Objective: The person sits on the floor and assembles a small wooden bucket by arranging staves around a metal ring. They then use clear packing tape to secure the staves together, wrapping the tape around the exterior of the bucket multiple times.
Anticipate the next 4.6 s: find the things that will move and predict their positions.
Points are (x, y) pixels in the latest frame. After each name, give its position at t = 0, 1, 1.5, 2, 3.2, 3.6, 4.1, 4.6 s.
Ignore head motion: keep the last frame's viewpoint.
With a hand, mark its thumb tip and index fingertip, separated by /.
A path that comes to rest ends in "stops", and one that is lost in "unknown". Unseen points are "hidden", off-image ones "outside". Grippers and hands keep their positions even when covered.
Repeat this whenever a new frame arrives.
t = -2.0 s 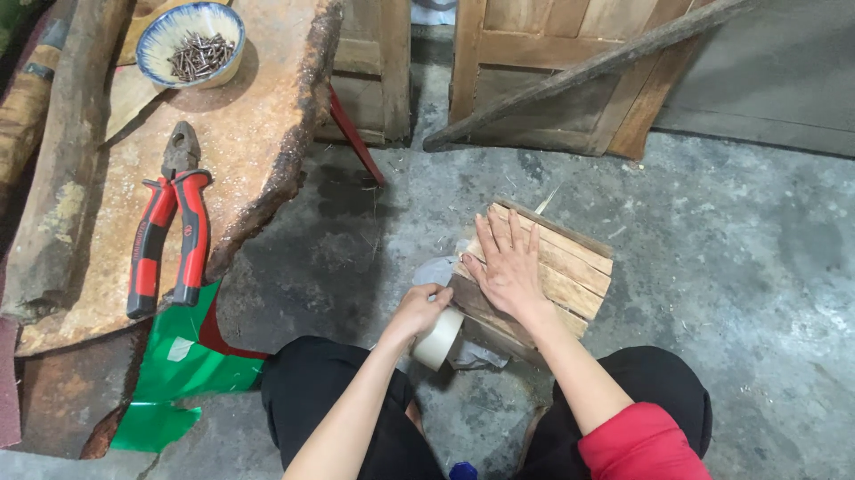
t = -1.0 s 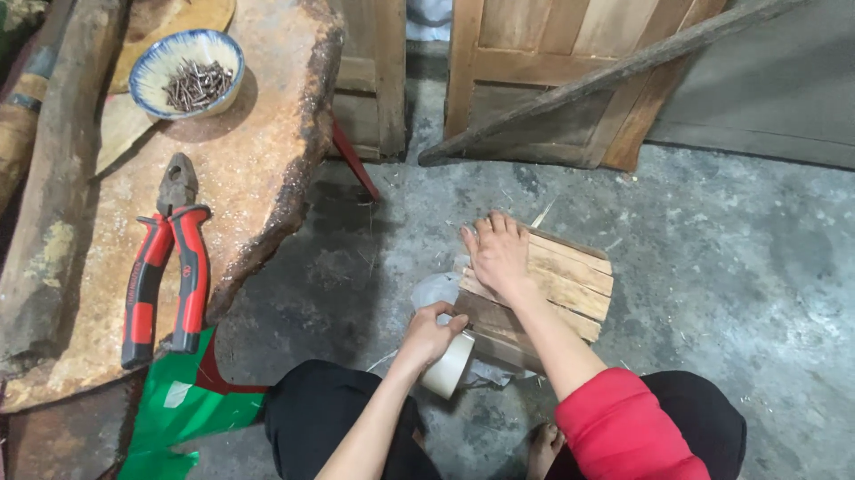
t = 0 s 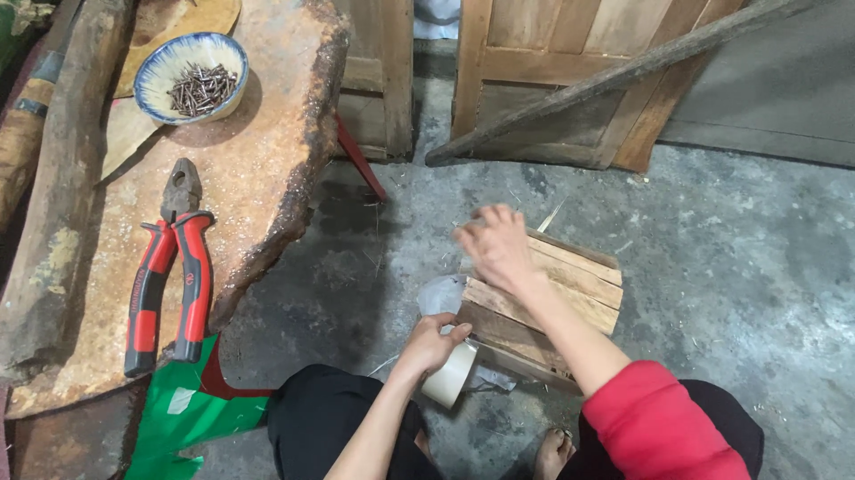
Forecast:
wooden stave bucket: (541, 304) (542, 300) (542, 302) (545, 299) (564, 291) stops
roll of clear packing tape: (450, 375) (453, 377) (453, 380) (456, 379) (497, 353) (492, 363) (482, 374) (475, 371)
left hand: (466, 326)/(465, 325) (471, 326)/(469, 330) (469, 331)/(467, 331) (472, 331)/(469, 329) (497, 360)/(479, 381) (493, 360)/(477, 382) (490, 360)/(476, 379) (486, 355)/(461, 356)
right hand: (453, 232)/(466, 241) (433, 281)/(462, 294) (442, 262)/(473, 282) (423, 307)/(456, 307) (468, 268)/(506, 283) stops

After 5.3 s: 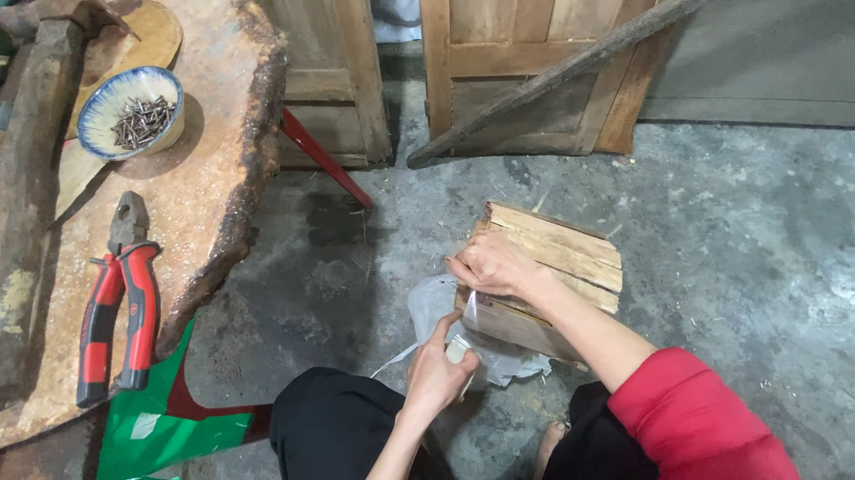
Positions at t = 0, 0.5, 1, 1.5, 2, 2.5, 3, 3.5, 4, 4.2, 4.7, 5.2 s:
roll of clear packing tape: (458, 364) (456, 366) (456, 362) (460, 347) (458, 346) (458, 345) (461, 348) (464, 342) (465, 351) stops
left hand: (468, 356)/(462, 314) (465, 358)/(464, 337) (466, 357)/(464, 341) (473, 350)/(463, 334) (474, 336)/(462, 332) (476, 331)/(457, 326) (477, 330)/(463, 310) (482, 328)/(477, 307) (479, 338)/(475, 322) (477, 339)/(475, 326) (476, 341)/(466, 339) (478, 338)/(475, 332)
right hand: (447, 260)/(482, 272) (448, 258)/(485, 271) (450, 258)/(483, 271) (447, 258)/(480, 270) (448, 257)/(479, 268) (448, 257)/(479, 271) (447, 257)/(480, 270) (472, 225)/(470, 260) (446, 228)/(462, 255) (439, 230)/(467, 265) (461, 212)/(495, 246) (468, 209)/(474, 232)

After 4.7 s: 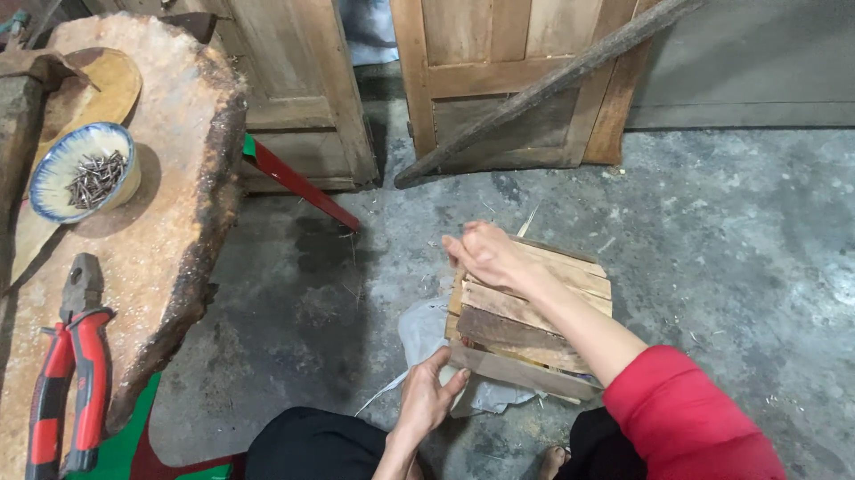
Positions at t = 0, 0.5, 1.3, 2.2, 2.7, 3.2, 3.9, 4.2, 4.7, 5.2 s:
wooden stave bucket: (530, 317) (530, 319) (530, 329) (499, 334) (513, 333) (518, 328) (513, 323) (517, 320) (529, 317) (534, 316)
roll of clear packing tape: (452, 383) (452, 385) (449, 384) (442, 360) (456, 359) (463, 354) (467, 351) (469, 343) (479, 346) (487, 350)
left hand: (465, 373)/(455, 371) (466, 371)/(463, 364) (475, 379)/(473, 370) (462, 359)/(458, 339) (483, 357)/(475, 341) (483, 348)/(478, 336) (491, 339)/(484, 327) (493, 332)/(480, 324) (510, 346)/(502, 327) (495, 375)/(465, 369)
right hand: (442, 243)/(480, 275) (450, 238)/(459, 259) (506, 204)/(531, 235) (492, 290)/(495, 296) (492, 312)/(519, 313) (482, 324)/(504, 319) (488, 304)/(510, 309) (488, 301)/(510, 303) (497, 296)/(514, 301) (511, 291)/(526, 301)

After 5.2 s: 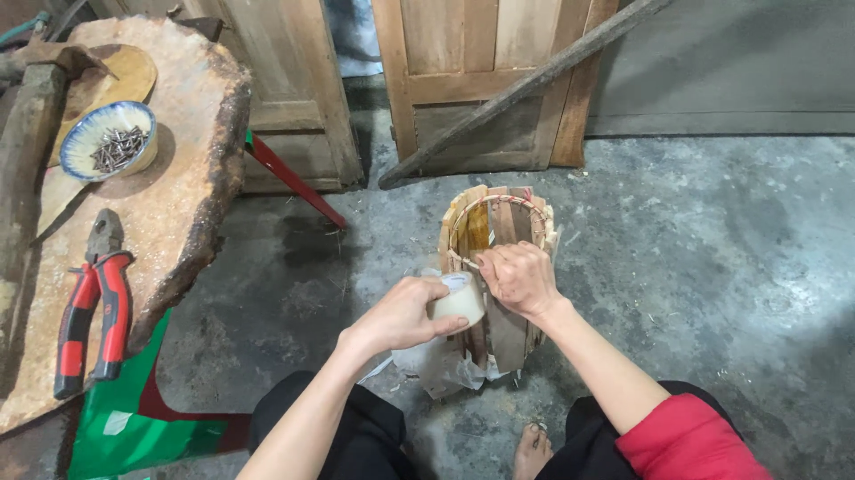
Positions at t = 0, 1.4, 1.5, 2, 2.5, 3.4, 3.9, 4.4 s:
wooden stave bucket: (500, 280) (505, 278) (505, 279) (506, 276) (511, 277) (526, 287) stops
roll of clear packing tape: (457, 301) (409, 272) (410, 268) (409, 267) (432, 288) (467, 329) (450, 300) (448, 280)
left hand: (464, 321)/(438, 320) (437, 296)/(420, 280) (436, 293)/(419, 277) (445, 292)/(457, 221) (459, 316)/(470, 255) (483, 352)/(490, 307) (476, 324)/(494, 292) (477, 294)/(497, 286)
right hand: (479, 258)/(493, 269) (496, 270)/(506, 281) (495, 272)/(507, 285) (483, 283)/(516, 286) (501, 288)/(527, 297) (520, 344)/(547, 341) (522, 334)/(549, 327) (518, 325)/(549, 323)

